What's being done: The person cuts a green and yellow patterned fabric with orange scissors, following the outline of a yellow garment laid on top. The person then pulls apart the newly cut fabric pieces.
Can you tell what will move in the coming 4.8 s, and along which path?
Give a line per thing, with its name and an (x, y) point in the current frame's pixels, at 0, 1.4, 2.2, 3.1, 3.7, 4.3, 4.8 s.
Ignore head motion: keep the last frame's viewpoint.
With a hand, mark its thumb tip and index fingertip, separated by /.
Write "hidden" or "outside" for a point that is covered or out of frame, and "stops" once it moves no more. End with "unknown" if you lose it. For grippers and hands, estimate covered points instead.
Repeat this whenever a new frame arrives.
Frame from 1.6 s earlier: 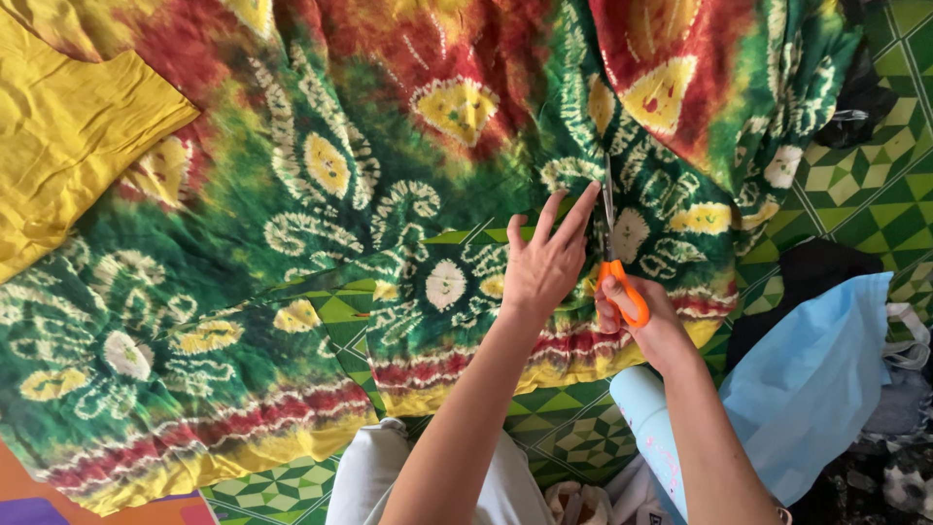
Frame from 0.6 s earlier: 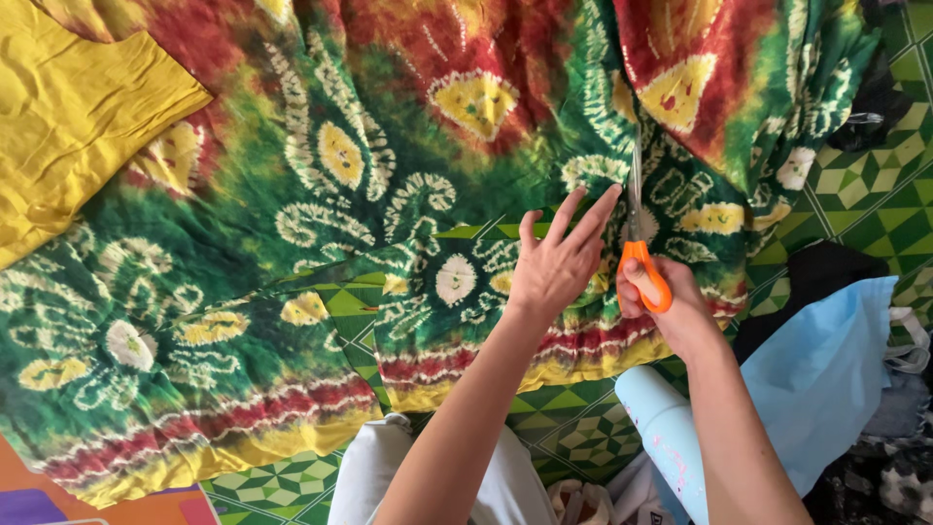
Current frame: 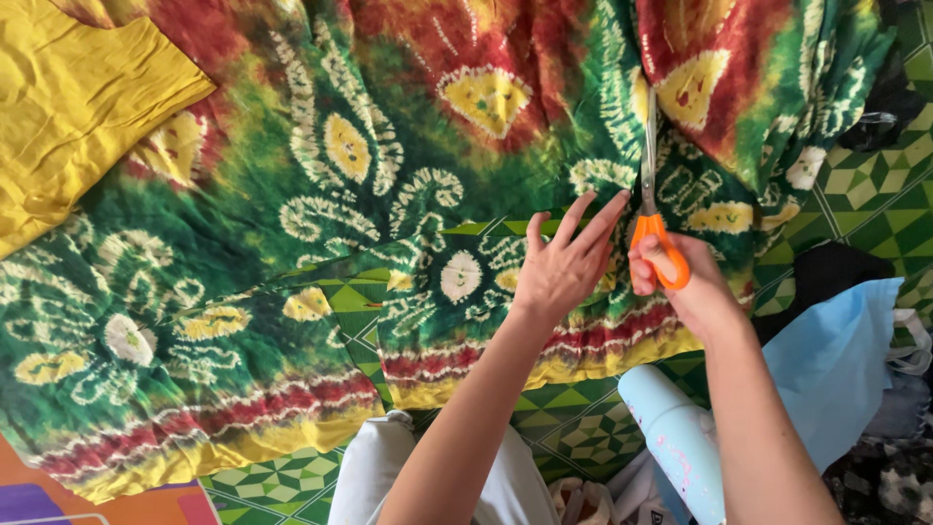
orange-handled scissors: (650, 219) (667, 162) (681, 155) (676, 121) (694, 118) (790, 44) outside
left hand: (604, 249)/(616, 209) (610, 253)/(618, 213) (549, 248)/(559, 199) (528, 239)/(533, 191) stops
right hand: (644, 237)/(636, 256) (655, 181)/(655, 196) (677, 182)/(679, 200) (684, 117)/(667, 161) (695, 138)/(693, 166) (794, 76)/(807, 75) (821, 19)/outside

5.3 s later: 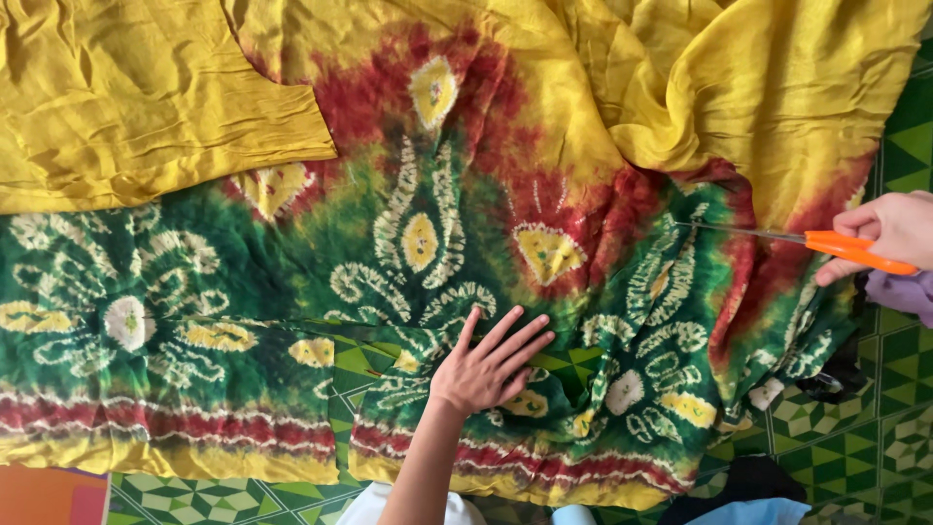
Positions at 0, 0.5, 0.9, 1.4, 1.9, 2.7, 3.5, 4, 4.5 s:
orange-handled scissors: (811, 239) (813, 238) (807, 241) (793, 242) (773, 243) (743, 241) (710, 240) (704, 240) (717, 234)
right hand: (825, 284)/(852, 258) (829, 278)/(858, 249) (828, 281)/(862, 251) (811, 281)/(840, 254) (785, 278)/(811, 256) (758, 269)/(772, 258) (726, 277)/(738, 258) (724, 280)/(728, 245) (734, 267)/(748, 251)

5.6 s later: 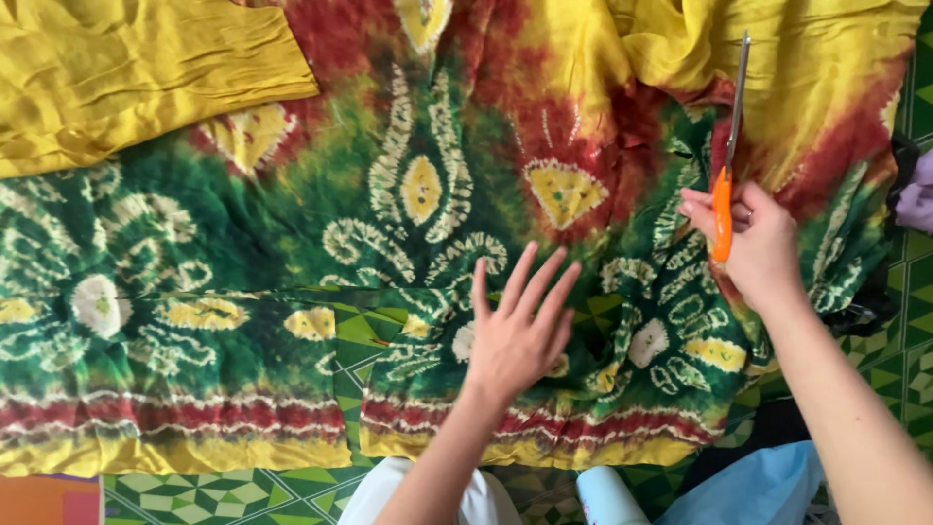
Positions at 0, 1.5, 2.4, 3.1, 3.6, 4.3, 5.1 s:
orange-handled scissors: (726, 172) (743, 170) (706, 175) (681, 167) (655, 166) (626, 162) (587, 165)
left hand: (576, 312)/(583, 263) (661, 251)/(675, 189) (659, 255)/(671, 192) (659, 255)/(671, 190) (661, 256)/(666, 191) (663, 261)/(675, 200) (663, 257)/(676, 196)
right hand: (691, 210)/(700, 198) (767, 211)/(781, 180) (727, 216)/(741, 189) (707, 206)/(717, 183) (684, 204)/(692, 183) (653, 194)/(662, 178) (606, 189)/(620, 178)

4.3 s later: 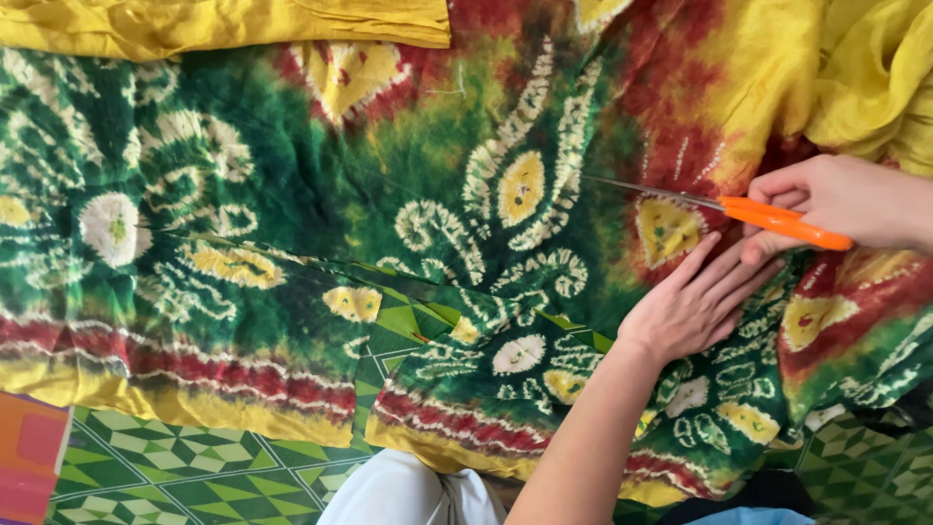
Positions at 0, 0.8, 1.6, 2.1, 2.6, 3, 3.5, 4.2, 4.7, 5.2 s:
orange-handled scissors: (727, 206) (691, 199) (672, 185) (681, 182) (689, 187) (682, 197) (672, 195) (659, 189) (640, 187) (628, 186)
left hand: (739, 322)/(777, 264) (739, 318)/(780, 260) (747, 321)/(788, 260) (452, 292)/(449, 240) (445, 280)/(422, 221) (462, 293)/(421, 221) (463, 289)/(425, 219) (465, 289)/(440, 225) stops
right hand: (750, 250)/(761, 233) (707, 233)/(724, 224) (684, 227)/(705, 220) (699, 219)/(709, 209) (708, 229)/(711, 209) (700, 234)/(700, 217) (684, 237)/(693, 219) (674, 226)/(686, 215) (656, 224)/(667, 210) (638, 221)/(651, 216)

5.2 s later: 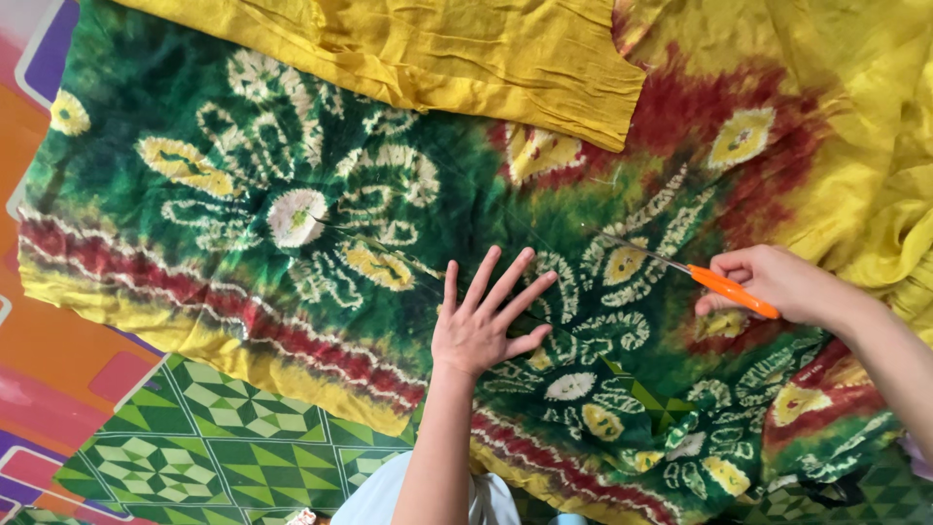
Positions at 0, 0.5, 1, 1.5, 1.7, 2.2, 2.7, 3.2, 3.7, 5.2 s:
orange-handled scissors: (694, 271) (678, 264) (656, 260) (637, 254) (638, 254) (630, 253) (618, 248) (591, 240) (571, 229) (526, 212)
right hand: (698, 302)/(706, 299) (683, 297)/(692, 293) (665, 296)/(668, 286) (651, 290)/(652, 283) (645, 284)/(651, 280) (639, 284)/(640, 279) (624, 281)/(627, 274) (599, 278)/(602, 271) (580, 265)/(585, 261) (529, 248)/(546, 247)

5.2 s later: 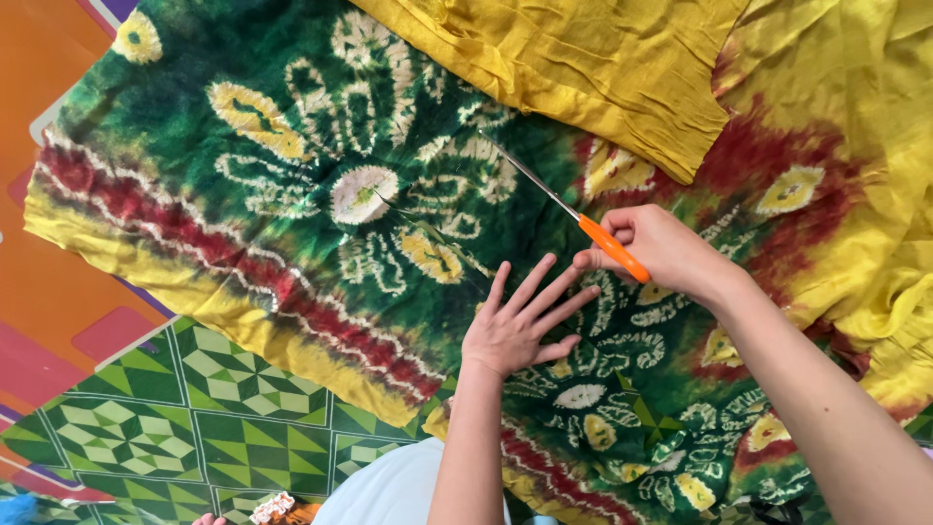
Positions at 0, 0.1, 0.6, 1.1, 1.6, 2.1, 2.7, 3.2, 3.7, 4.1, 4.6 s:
orange-handled scissors: (583, 222) (581, 217) (575, 213) (576, 213) (581, 218) (583, 221) (576, 213) (571, 212) (570, 208) stops
right hand: (582, 257)/(595, 258) (580, 253)/(592, 254) (577, 247)/(588, 250) (576, 246)/(587, 249) (579, 254)/(592, 257) (582, 257)/(594, 259) (577, 247)/(588, 251) (571, 243)/(583, 246) stops

